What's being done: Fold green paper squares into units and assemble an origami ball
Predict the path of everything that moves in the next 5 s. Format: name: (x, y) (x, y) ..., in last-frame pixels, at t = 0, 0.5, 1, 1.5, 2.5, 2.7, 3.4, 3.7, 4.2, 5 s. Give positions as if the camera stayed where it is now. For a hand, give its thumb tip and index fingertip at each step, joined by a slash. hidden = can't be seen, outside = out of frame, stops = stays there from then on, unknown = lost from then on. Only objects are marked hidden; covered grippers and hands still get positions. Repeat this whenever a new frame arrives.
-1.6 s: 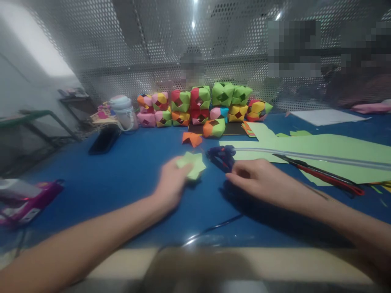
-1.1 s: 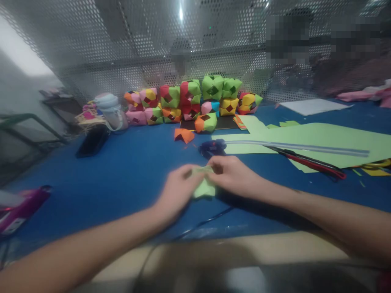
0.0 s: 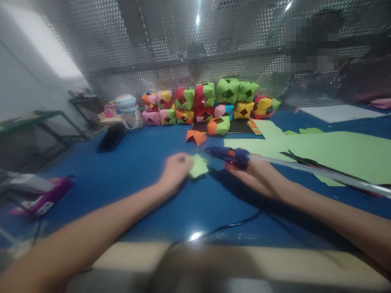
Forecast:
folded light green paper unit: (198, 167) (201, 169) (201, 170) (202, 172) (205, 171) (205, 172) (215, 182) (215, 184) (215, 189) (216, 184)
blue hot glue gun: (231, 156) (223, 169) (223, 169) (228, 169) (230, 152) stops
left hand: (195, 163)/(195, 163) (196, 163)/(197, 165) (196, 164)/(198, 166) (196, 164)/(199, 166) (204, 167)/(200, 167) (204, 167)/(201, 167) (213, 173)/(212, 174) (210, 173)/(211, 175) (214, 175)/(212, 176) (214, 173)/(209, 177)
right hand: (226, 165)/(223, 164) (224, 175)/(224, 174) (226, 176)/(225, 174) (227, 173)/(229, 176) unknown

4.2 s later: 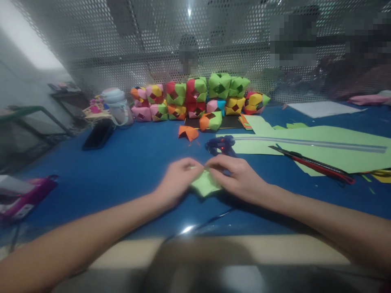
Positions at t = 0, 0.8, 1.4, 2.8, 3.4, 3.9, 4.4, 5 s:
folded light green paper unit: (206, 184) (207, 179) (207, 180) (194, 166) (193, 166) (194, 167) (194, 164) (198, 170)
blue hot glue gun: (221, 146) (221, 146) (221, 146) (221, 160) (219, 163) (220, 163) (225, 149) (221, 145)
left hand: (205, 170)/(203, 171) (204, 168)/(200, 173) (207, 169)/(208, 171) (192, 157)/(194, 161) (192, 158)/(194, 162) (192, 158)/(194, 163) (192, 157)/(193, 160) (198, 162)/(197, 164)
right hand: (212, 169)/(206, 173) (211, 168)/(211, 174) (212, 168)/(213, 175) (216, 166)/(225, 168) (218, 169)/(224, 171) (219, 169)/(225, 171) (217, 157)/(218, 159) (224, 155)/(239, 161)

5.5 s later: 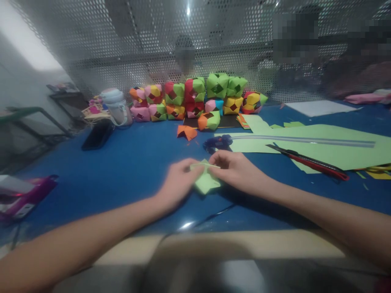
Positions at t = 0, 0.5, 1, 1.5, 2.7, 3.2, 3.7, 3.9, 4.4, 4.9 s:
folded light green paper unit: (206, 179) (205, 180) (205, 179) (206, 175) (203, 174) (195, 164) (190, 161) stops
blue hot glue gun: (218, 144) (218, 144) (218, 144) (218, 144) (218, 144) (220, 144) (219, 154) (216, 158) stops
left hand: (205, 166)/(205, 169) (201, 167)/(202, 171) (202, 166)/(202, 169) (201, 171)/(198, 174) (203, 164)/(203, 166) (194, 158)/(193, 160) (188, 156)/(188, 159) stops
right hand: (208, 168)/(210, 170) (213, 169)/(207, 173) (210, 167)/(210, 171) (210, 168)/(206, 168) (213, 161)/(212, 168) (218, 151)/(222, 156) (215, 162)/(222, 163) stops

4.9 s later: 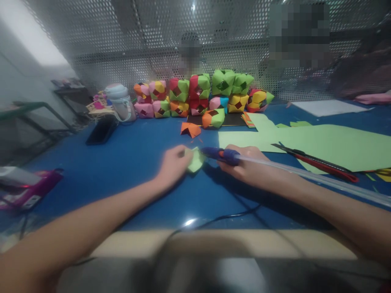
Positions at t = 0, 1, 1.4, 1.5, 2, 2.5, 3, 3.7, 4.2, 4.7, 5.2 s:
folded light green paper unit: (195, 160) (195, 159) (195, 160) (195, 159) (199, 162) (205, 168) (205, 170) (208, 173) (209, 178) (210, 182) (209, 176)
blue hot glue gun: (222, 155) (225, 152) (226, 151) (229, 144) (223, 143) stops
left hand: (192, 154)/(193, 158) (193, 155)/(192, 157) (193, 155)/(192, 158) (192, 154)/(191, 157) (199, 156)/(197, 159) (206, 160)/(205, 160) (203, 161)/(204, 163) (207, 163)/(205, 166) (208, 165)/(207, 168) (207, 170)/(206, 175) (207, 165)/(206, 170)
right hand: (220, 162)/(224, 162) (220, 163)/(223, 165) (221, 161)/(222, 162) (222, 154)/(221, 157) (221, 149)/(231, 157) (212, 161)/(214, 162) (215, 163)/(211, 165) (214, 161)/(211, 164) (214, 161)/(212, 170) (212, 166)/(211, 172) (212, 166)/(212, 171)

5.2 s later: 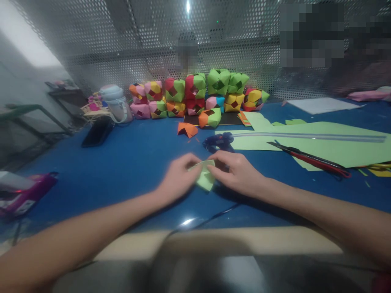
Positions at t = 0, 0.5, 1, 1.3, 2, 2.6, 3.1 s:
folded light green paper unit: (206, 176) (207, 172) (205, 169) (208, 171) (206, 170) (197, 159) (216, 185)
blue hot glue gun: (219, 142) (219, 142) (219, 142) (219, 142) (219, 142) (219, 142) (204, 143)
left hand: (204, 165)/(203, 169) (206, 170)/(209, 165) (200, 162)/(202, 166) (203, 168)/(202, 171) (203, 165)/(196, 170) (193, 160)/(188, 159) (211, 178)/(206, 175)
right hand: (209, 165)/(209, 170) (214, 161)/(214, 168) (212, 161)/(212, 168) (213, 162)/(213, 170) (211, 164)/(220, 176) (232, 154)/(244, 156) (205, 152)/(222, 153)

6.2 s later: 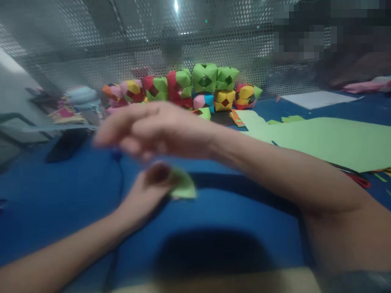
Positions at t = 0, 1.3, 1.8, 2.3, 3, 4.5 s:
folded light green paper unit: hidden (167, 163) (173, 166) (188, 141) (215, 138) hidden
light green paper strip: (238, 142) (238, 142) (238, 142) (238, 142) (238, 142) (249, 151)
red and black utility knife: (354, 177) (354, 177) (354, 177) (354, 177) (317, 152) (370, 150)
large light green paper sheet: (336, 142) (336, 142) (336, 142) (336, 142) (360, 140) outside

